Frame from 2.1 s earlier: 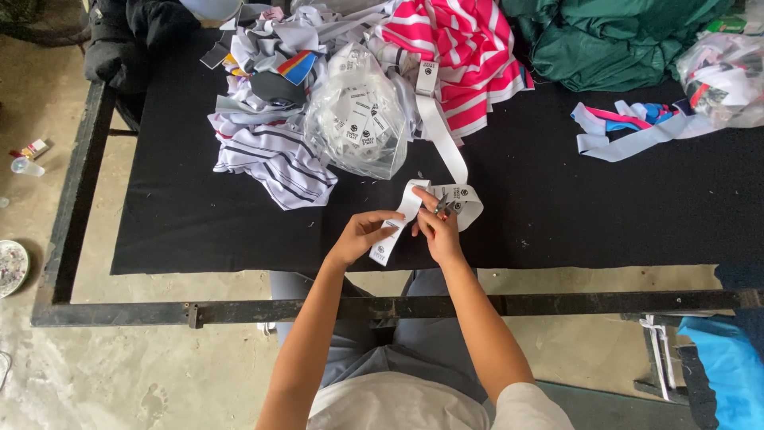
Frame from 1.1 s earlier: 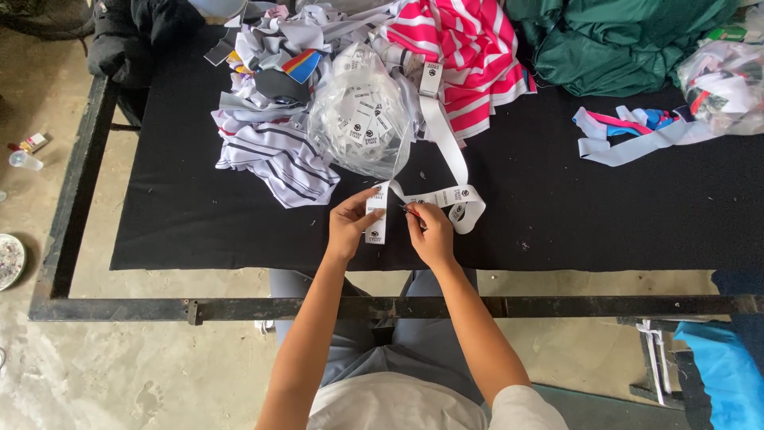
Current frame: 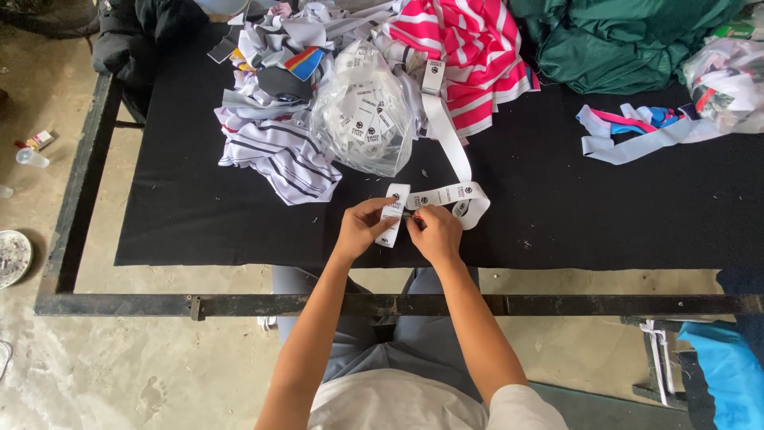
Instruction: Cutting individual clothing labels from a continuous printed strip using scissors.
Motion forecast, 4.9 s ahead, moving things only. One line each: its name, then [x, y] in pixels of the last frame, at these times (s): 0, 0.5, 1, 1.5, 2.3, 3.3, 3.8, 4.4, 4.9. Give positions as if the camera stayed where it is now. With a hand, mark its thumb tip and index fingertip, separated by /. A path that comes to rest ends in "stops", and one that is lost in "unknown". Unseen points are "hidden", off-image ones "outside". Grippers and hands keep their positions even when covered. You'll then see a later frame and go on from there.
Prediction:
small thread snips: [411, 215] [412, 216] [411, 217] [411, 216] [410, 216] [409, 215] [409, 217] [426, 211] [449, 196]
left hand: [395, 223]/[394, 202] [396, 224]/[396, 203] [397, 224]/[397, 203] [396, 224]/[398, 204] [396, 225]/[396, 204] [397, 225]/[397, 203] [400, 227]/[401, 205] [397, 224]/[397, 202] [385, 208]/[381, 194]
right hand: [407, 217]/[418, 222] [409, 218]/[417, 225] [410, 219]/[419, 228] [409, 219]/[418, 228] [408, 220]/[418, 227] [408, 219]/[419, 227] [408, 220]/[418, 228] [411, 209]/[414, 209] [430, 201]/[441, 193]

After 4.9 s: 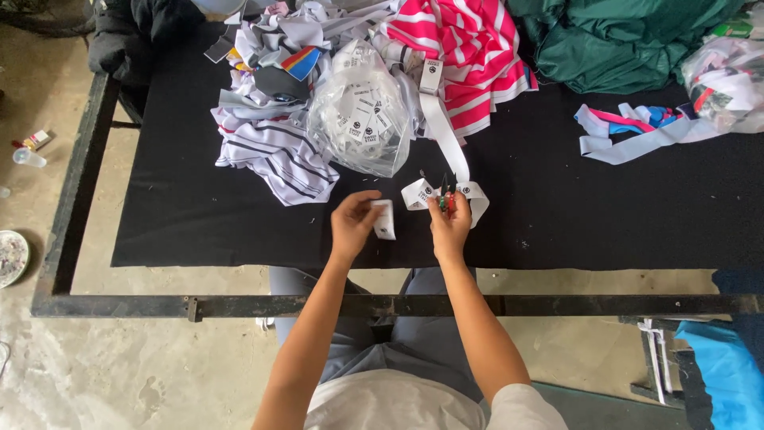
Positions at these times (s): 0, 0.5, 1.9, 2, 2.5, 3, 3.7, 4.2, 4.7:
long white printed label strip: [466, 189] [463, 186] [338, 119] [349, 126] [410, 192] [412, 204] [410, 202] [388, 219] [393, 228]
small thread snips: [448, 197] [443, 199] [385, 235] [388, 233] [435, 211] [422, 212] [425, 213] [398, 275] [432, 272]
single white clothing label: [383, 220] [359, 109] [372, 116] stops
left hand: [384, 209]/[379, 195] [357, 108]/[358, 97] [336, 97]/[341, 86] [358, 127]/[357, 129] [390, 244]/[390, 240] [423, 283]/[423, 278] [395, 231]/[395, 249] [361, 220]/[397, 240] [362, 230]/[397, 245]
right hand: [429, 202]/[440, 193] [427, 202]/[435, 197] [385, 239]/[380, 235] [384, 237]/[380, 230] [424, 204]/[427, 214] [402, 213]/[418, 227] [416, 205]/[419, 213] [372, 267]/[395, 283] [388, 273]/[408, 288]

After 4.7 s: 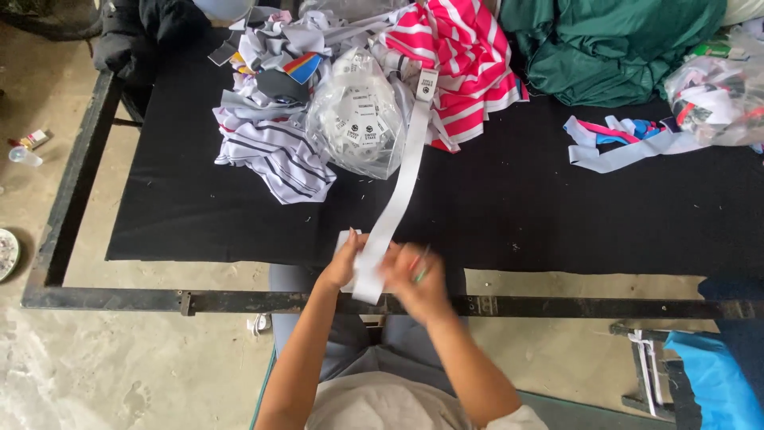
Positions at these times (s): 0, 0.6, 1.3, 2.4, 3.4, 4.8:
long white printed label strip: [386, 227] [462, 152] [440, 144] [453, 145] [426, 180] [437, 176]
small thread snips: [421, 268] [606, 114] hidden [387, 219] [514, 198] [445, 191]
left hand: [355, 229]/[389, 246] [375, 232]/[374, 231] [365, 203]/[363, 205] [367, 209]/[371, 208] [271, 189]/[270, 180] [343, 189]/[344, 189]
right hand: [379, 268]/[399, 283] [562, 93]/[570, 119] [439, 179]/[449, 188] [387, 214]/[375, 193] [502, 187]/[505, 167] [417, 194]/[421, 187]

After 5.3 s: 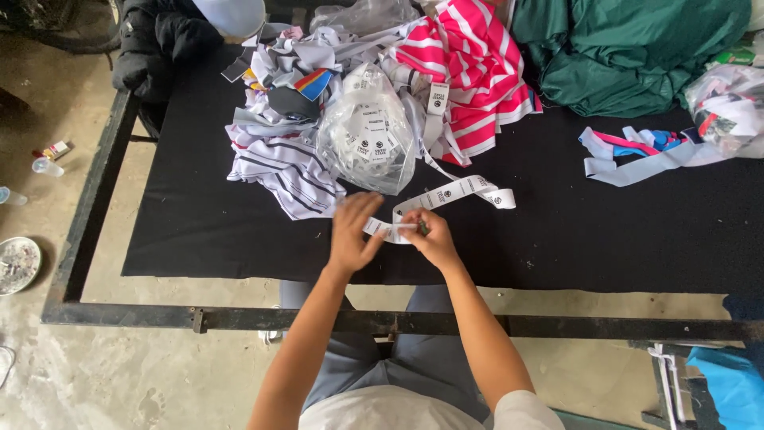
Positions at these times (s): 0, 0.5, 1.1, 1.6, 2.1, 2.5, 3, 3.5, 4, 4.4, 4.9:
long white printed label strip: [448, 193] [428, 217] [426, 187] [447, 158] [408, 199] [412, 199] [454, 192] [485, 176] [466, 203] [479, 204] [478, 158]
small thread snips: [421, 226] [448, 204] [460, 141] [489, 132] [438, 195] [449, 211] [524, 185] [626, 177] [503, 209] [416, 230] [543, 121]
left hand: [387, 229]/[383, 197] [364, 207]/[362, 207] [399, 179]/[394, 174] [425, 191]/[418, 151] [399, 185]/[394, 161] [398, 202]/[383, 172] [398, 246]/[395, 213] [308, 198]/[301, 187] [328, 185]/[335, 182] [381, 212]/[381, 203] [399, 219]/[396, 226]
right hand: [397, 230]/[402, 221] [438, 194]/[443, 197] [441, 150]/[428, 149] [481, 118]/[467, 103] [418, 202]/[421, 199] [431, 219]/[422, 205] [499, 185]/[495, 162] [611, 161]/[614, 145] [497, 188]/[505, 178] [399, 242]/[407, 206] [514, 122]/[502, 104]

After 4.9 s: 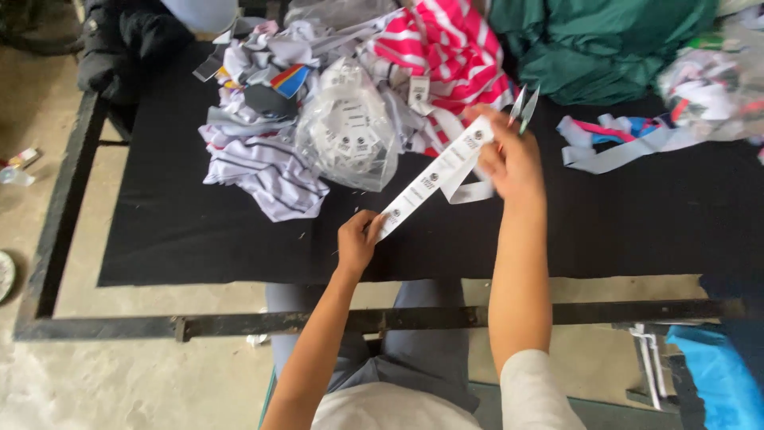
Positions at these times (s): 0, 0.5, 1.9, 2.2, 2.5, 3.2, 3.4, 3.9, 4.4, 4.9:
long white printed label strip: [460, 153] [443, 153] [434, 160] [436, 155] [431, 157] [434, 158] [440, 173] stops
small thread snips: [522, 113] [421, 198] [473, 209] [436, 211] [443, 212] [405, 216] [403, 213] [404, 226] [389, 241] [398, 238]
left hand: [383, 216]/[381, 223] [364, 206]/[367, 214] [363, 209]/[364, 199] [391, 224]/[381, 197] [402, 239]/[396, 233] [377, 215]/[366, 193] [368, 212]/[347, 183] [366, 213]/[345, 183] [377, 218]/[361, 190] [372, 214]/[359, 186]
right hand: [493, 116]/[480, 98] [398, 201]/[418, 178] [440, 199]/[456, 189] [404, 214]/[414, 197] [412, 211]/[421, 197] [402, 218]/[401, 212] [400, 215]/[401, 209] [385, 225]/[391, 220] [370, 242]/[371, 237] [384, 241]/[385, 242]

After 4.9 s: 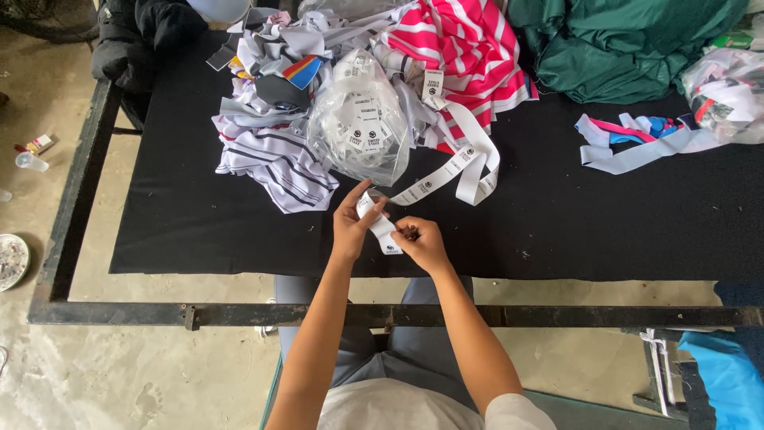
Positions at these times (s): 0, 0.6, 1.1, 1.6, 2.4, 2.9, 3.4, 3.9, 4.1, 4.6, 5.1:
small thread snips: [408, 233] [403, 236] [401, 239] [407, 235] [436, 194] [422, 208] [415, 214] stops
left hand: [383, 208]/[370, 179] [375, 204]/[364, 183] [382, 206]/[374, 186] [379, 205]/[374, 194] [388, 212]/[384, 196] [393, 220]/[389, 199] [392, 222]/[388, 202] [399, 225]/[397, 202] stops
right hand: [394, 236]/[395, 236] [388, 235]/[392, 234] [388, 237]/[391, 238] [394, 230]/[395, 232] [422, 192]/[437, 202] [422, 208]/[434, 216] [418, 212]/[426, 221] stops

